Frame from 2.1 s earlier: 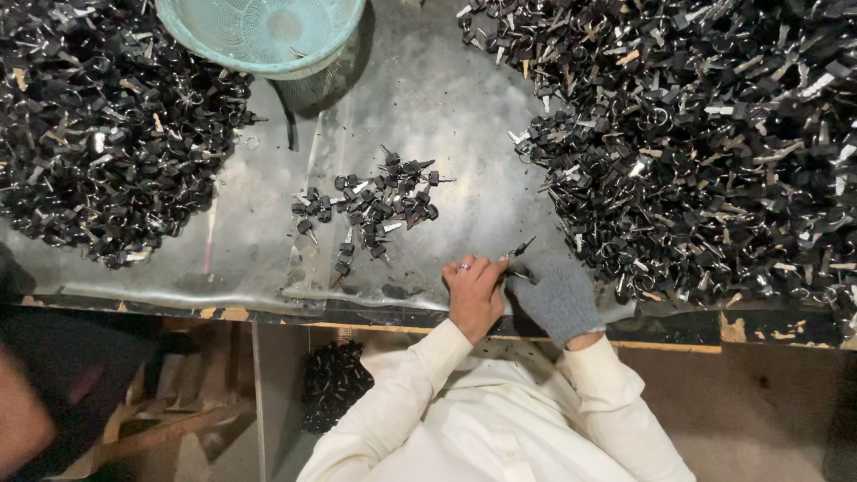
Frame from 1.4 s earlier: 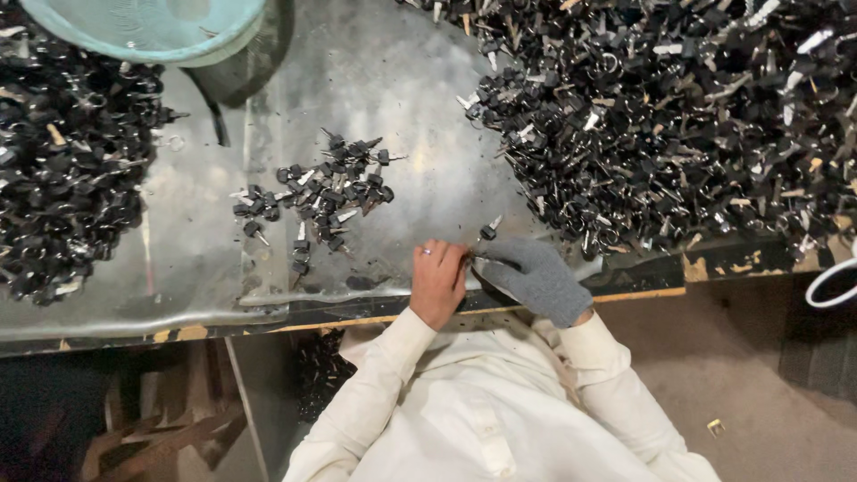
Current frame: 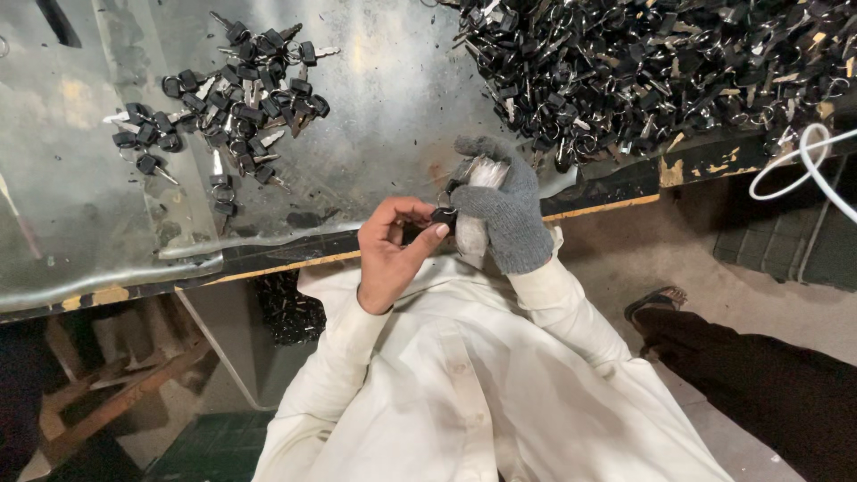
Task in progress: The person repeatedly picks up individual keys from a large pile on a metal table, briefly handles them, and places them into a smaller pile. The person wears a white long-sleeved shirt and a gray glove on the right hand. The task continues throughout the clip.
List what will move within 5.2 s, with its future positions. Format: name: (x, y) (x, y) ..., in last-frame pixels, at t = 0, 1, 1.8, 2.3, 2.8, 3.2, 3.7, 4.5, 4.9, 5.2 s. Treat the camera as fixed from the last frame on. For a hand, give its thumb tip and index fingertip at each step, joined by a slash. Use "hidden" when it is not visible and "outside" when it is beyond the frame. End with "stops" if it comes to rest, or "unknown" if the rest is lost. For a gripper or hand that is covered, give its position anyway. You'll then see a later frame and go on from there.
black-headed keys on a ring: (446, 208) (425, 163) (419, 170) (364, 146) hidden hidden hidden hidden hidden hidden
black-headed keys on a ring: hidden hidden hidden hidden outside (437, 240) (429, 192) (441, 148) (442, 141) (425, 140)
small knife with tape-wrapped handle: (478, 208) (445, 198) (436, 218) (491, 194) (515, 195) (470, 223) (469, 194) (458, 188) (454, 176) (454, 171)
left hand: (443, 227)/(430, 205) (411, 186)/(406, 161) (409, 202)/(390, 175) (328, 168)/(308, 145) outside (440, 253)/(448, 231) (419, 202)/(414, 184) (425, 183)/(430, 165) (424, 168)/(425, 159) (423, 168)/(426, 161)
right hand: (460, 194)/(465, 141) (440, 201)/(436, 175) (437, 226)/(436, 200) (500, 169)/(492, 137) (500, 206)/(509, 140) (447, 249)/(453, 201) (451, 213)/(446, 158) (454, 193)/(453, 165) (443, 180)/(437, 152) (442, 174)/(437, 147)

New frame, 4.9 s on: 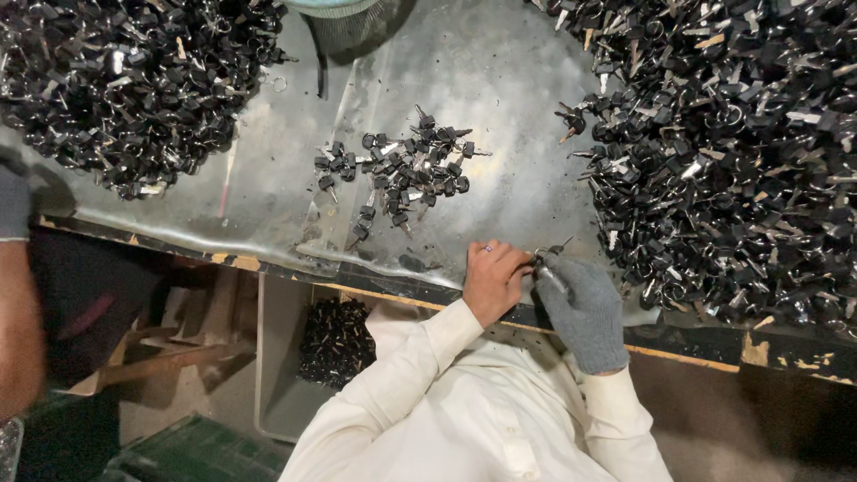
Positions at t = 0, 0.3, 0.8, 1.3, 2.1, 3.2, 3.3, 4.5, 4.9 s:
black-headed keys on a ring: (546, 253) (532, 248) (536, 244) (530, 254) (534, 250) (518, 257) (518, 269) (532, 300) (551, 249)
small knife with tape-wrapped handle: (552, 278) (549, 277) (541, 281) (532, 292) (537, 305) (529, 294) (542, 310) (577, 296) (579, 273)
left hand: (523, 268)/(528, 261) (522, 268)/(528, 263) (521, 271)/(533, 260) (515, 269)/(531, 256) (516, 269)/(521, 239) (505, 280)/(511, 252) (508, 284)/(508, 255) (544, 304)/(543, 283) (536, 261)/(543, 237)
right hand: (542, 278)/(545, 257) (539, 276)/(542, 255) (537, 281)/(541, 265) (541, 288)/(537, 264) (537, 310)/(542, 282) (529, 289)/(529, 272) (535, 291)/(531, 275) (555, 285)/(574, 252) (570, 264)/(611, 231)

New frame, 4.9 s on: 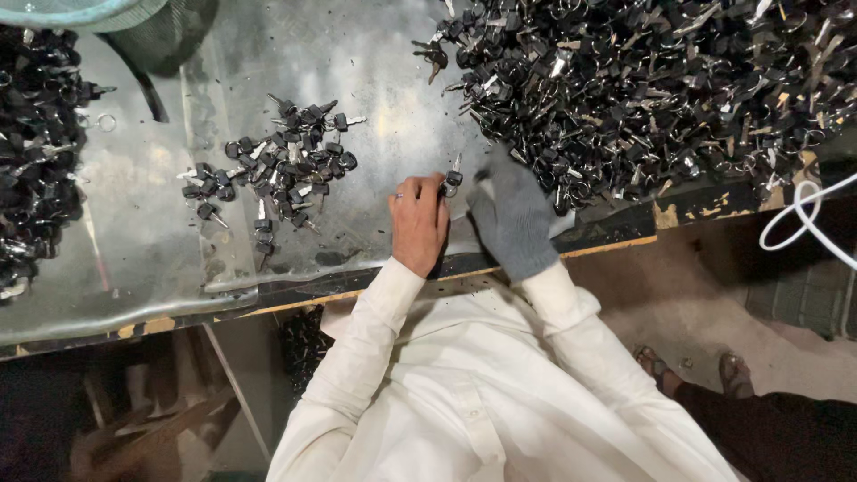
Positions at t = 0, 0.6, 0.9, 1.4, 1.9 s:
black-headed keys on a ring: (451, 183) (438, 194) (431, 184) (418, 179) (422, 205)
small knife with tape-wrapped handle: (482, 201) (443, 228) (453, 210) (461, 214) (451, 244)
left hand: (443, 201)/(439, 175) (424, 220)/(426, 209) (422, 209)/(420, 198) (404, 214)/(406, 188) (417, 232)/(418, 210)
right hand: (472, 195)/(497, 147) (442, 223)/(441, 201) (442, 212)/(449, 193) (452, 219)/(450, 194) (447, 261)/(447, 219)

